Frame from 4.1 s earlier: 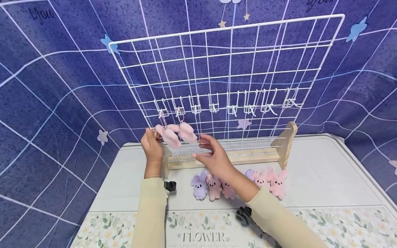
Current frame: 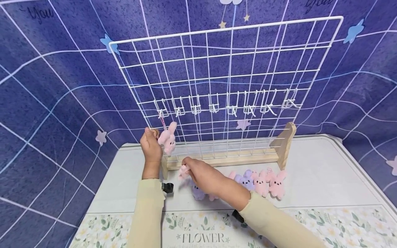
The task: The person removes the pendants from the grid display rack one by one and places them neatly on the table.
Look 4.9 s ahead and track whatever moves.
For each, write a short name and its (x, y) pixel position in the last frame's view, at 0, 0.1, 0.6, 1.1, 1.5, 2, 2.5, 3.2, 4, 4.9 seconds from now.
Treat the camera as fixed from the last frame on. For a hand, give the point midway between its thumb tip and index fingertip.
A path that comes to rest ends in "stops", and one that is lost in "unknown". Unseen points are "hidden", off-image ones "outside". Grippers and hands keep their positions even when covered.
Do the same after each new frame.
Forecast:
pink plush bunny pendant: (184, 172) (184, 173) (181, 181) (183, 188) stops
pink plush bunny pendant: (168, 139) (168, 139) (168, 139) (168, 139) (168, 139) (168, 139) (170, 142) (170, 141) (172, 147) (172, 175)
right hand: (180, 169) (180, 171) (180, 181) (183, 195) (176, 188) (176, 149) (173, 144) (168, 140) (175, 147) (169, 179)

